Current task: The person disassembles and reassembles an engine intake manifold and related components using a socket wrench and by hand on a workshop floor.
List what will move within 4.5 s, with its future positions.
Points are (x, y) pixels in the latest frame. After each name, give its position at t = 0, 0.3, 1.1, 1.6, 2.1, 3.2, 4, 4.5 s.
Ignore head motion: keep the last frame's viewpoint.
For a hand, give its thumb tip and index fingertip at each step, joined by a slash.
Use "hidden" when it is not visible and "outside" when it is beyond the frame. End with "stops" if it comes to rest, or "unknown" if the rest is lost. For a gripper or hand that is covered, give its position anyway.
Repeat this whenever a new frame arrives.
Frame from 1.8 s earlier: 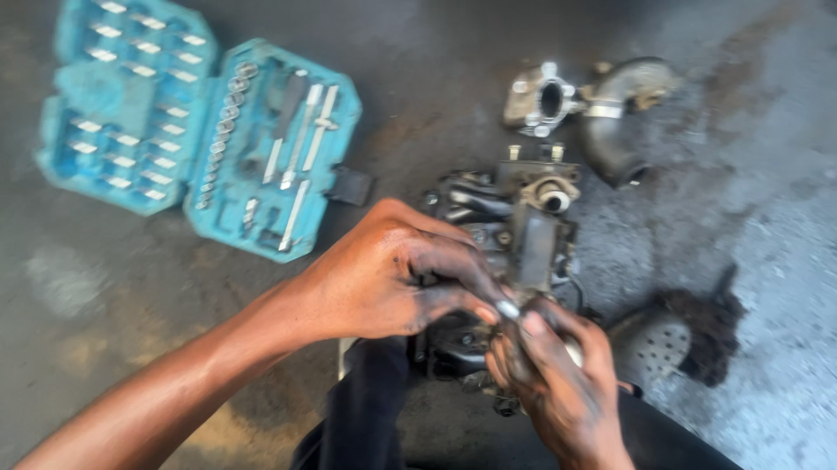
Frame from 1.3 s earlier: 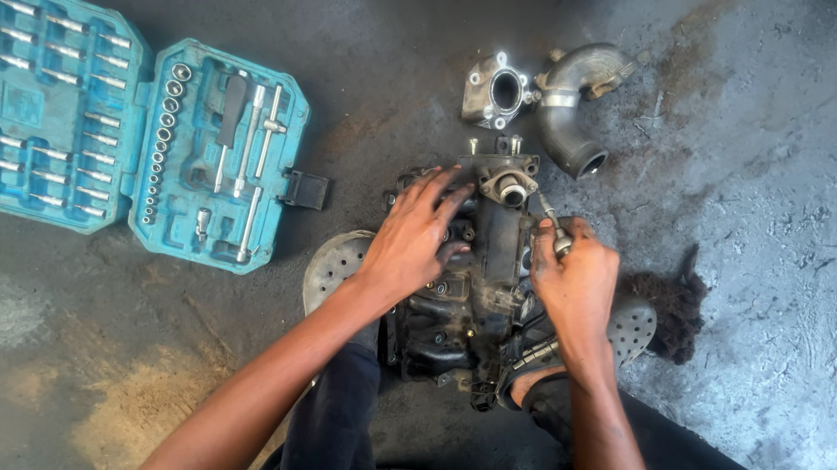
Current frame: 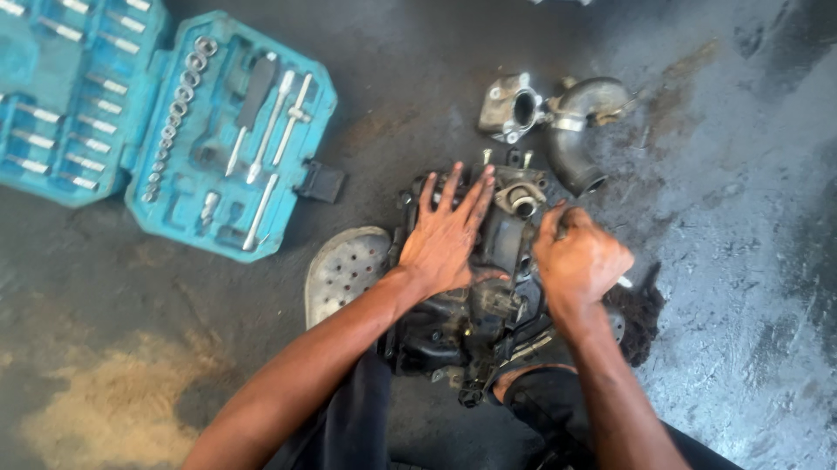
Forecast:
metal socket wrench with extension: (588, 251) (603, 237) (621, 233) (595, 251) (624, 235) (603, 253) (601, 257) (593, 253)
left hand: (508, 284)/(486, 178) (511, 286)/(493, 178) (516, 286)/(498, 180) stops
right hand: (558, 204)/(562, 221) (550, 217)/(574, 236) (577, 240)/(588, 245) (571, 221)/(563, 232) (582, 255)/(588, 234) (566, 224)/(587, 240) (574, 242)/(582, 236) (554, 228)/(572, 232)

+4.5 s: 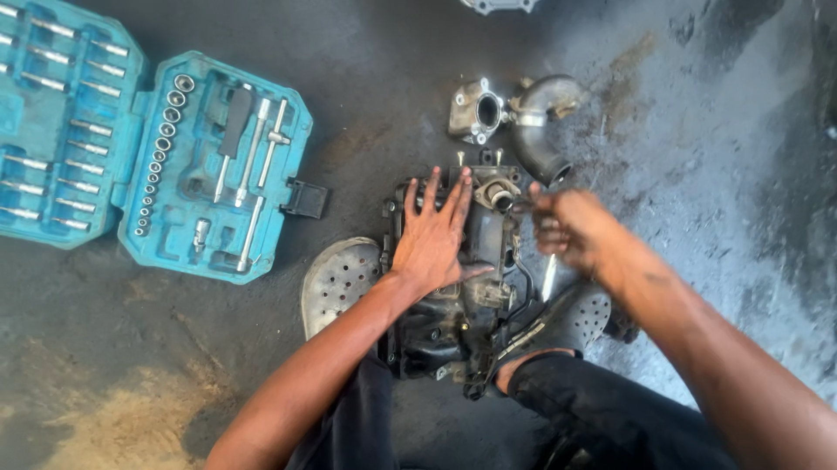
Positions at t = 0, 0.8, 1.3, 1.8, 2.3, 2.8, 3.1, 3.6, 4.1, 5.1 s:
metal socket wrench with extension: (556, 239) (567, 221) (567, 219) (573, 229) (578, 228) (586, 227) (556, 226) (564, 235) (559, 232) (572, 237)
right hand: (518, 220)/(534, 222) (535, 237)/(534, 213) (531, 235)/(528, 211) (537, 237)/(539, 217) (535, 233)/(542, 220) (543, 237)/(553, 217) (514, 209)/(533, 219) (532, 202)/(537, 216) (530, 209)/(529, 206) (552, 209)/(538, 206)

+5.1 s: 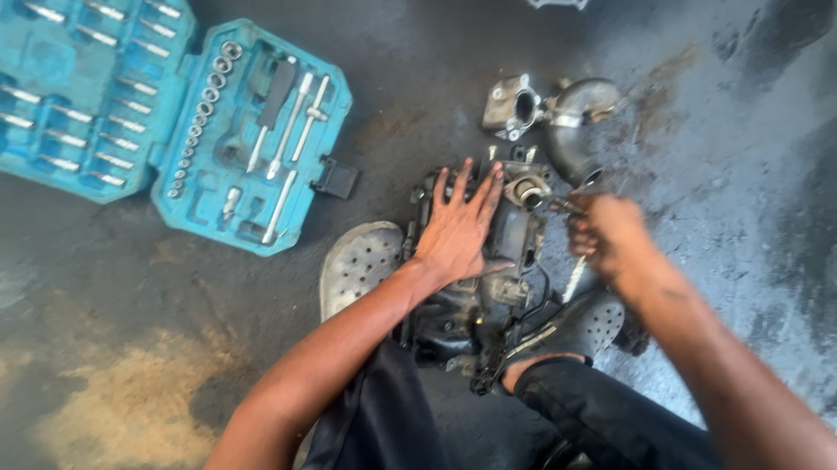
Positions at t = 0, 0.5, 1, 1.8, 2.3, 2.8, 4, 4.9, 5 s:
metal socket wrench with extension: (587, 242) (591, 240) (602, 237) (601, 205) (620, 261) (517, 255) (507, 224) (505, 216) (512, 203)
black engine intake manifold: (479, 274) (483, 275) (483, 277) (469, 272) (466, 268) (453, 266) (462, 265) (472, 260) (466, 249)
left hand: (516, 271)/(495, 172) (519, 272)/(499, 172) (526, 257)/(505, 180) (503, 217)/(534, 184) (536, 188)/(534, 178) (464, 185)/(464, 172) (484, 193)/(483, 170) (476, 214)/(493, 151) (485, 232)/(491, 153)
right hand: (570, 212)/(556, 208) (556, 206)/(566, 203) (560, 221)/(581, 227) (555, 222)/(545, 203) (600, 243)/(613, 232) (509, 227)/(509, 220) (496, 195)/(506, 200) (489, 174)/(502, 178) (492, 166)/(502, 186)

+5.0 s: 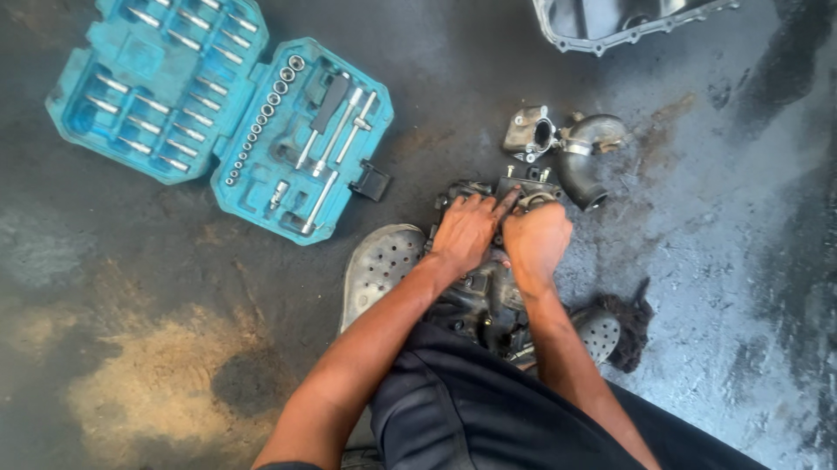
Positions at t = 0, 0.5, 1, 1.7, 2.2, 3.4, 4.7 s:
metal socket wrench with extension: (534, 235) (540, 230) (547, 247) (549, 257) (563, 242) (568, 266) (558, 249)
black engine intake manifold: (487, 274) (493, 277) (495, 278) (504, 284) (508, 280) (511, 288) (502, 283)
left hand: (504, 260)/(516, 189) (509, 266)/(516, 183) (496, 239)/(523, 183) (517, 277)/(521, 193) (517, 271)/(524, 190) (525, 281)/(530, 196) (509, 227)/(531, 213)
right hand: (517, 201)/(525, 219) (514, 208)/(532, 213) (512, 213)/(531, 211) (538, 220)/(547, 214) (542, 223)/(540, 235) (551, 235)/(566, 229) (536, 234)/(546, 244)

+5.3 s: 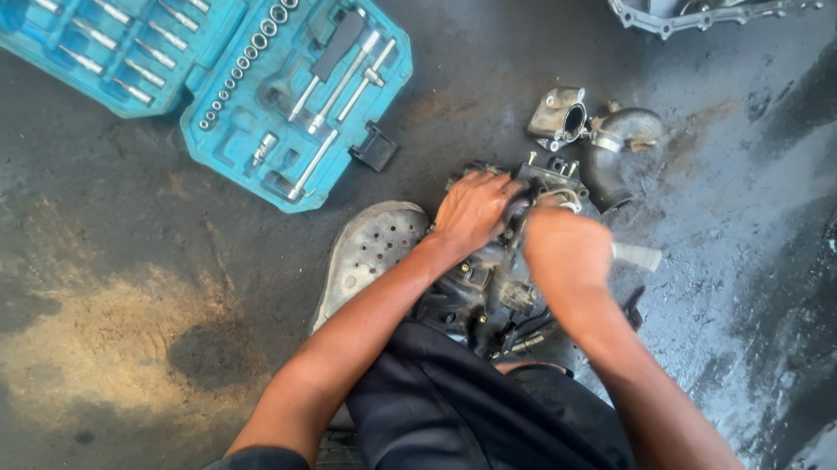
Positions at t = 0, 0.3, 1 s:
metal socket wrench with extension: (586, 245) (573, 239) (541, 264)
right hand: (545, 236)/(546, 228) (557, 209)/(547, 219) (547, 219)/(544, 229)

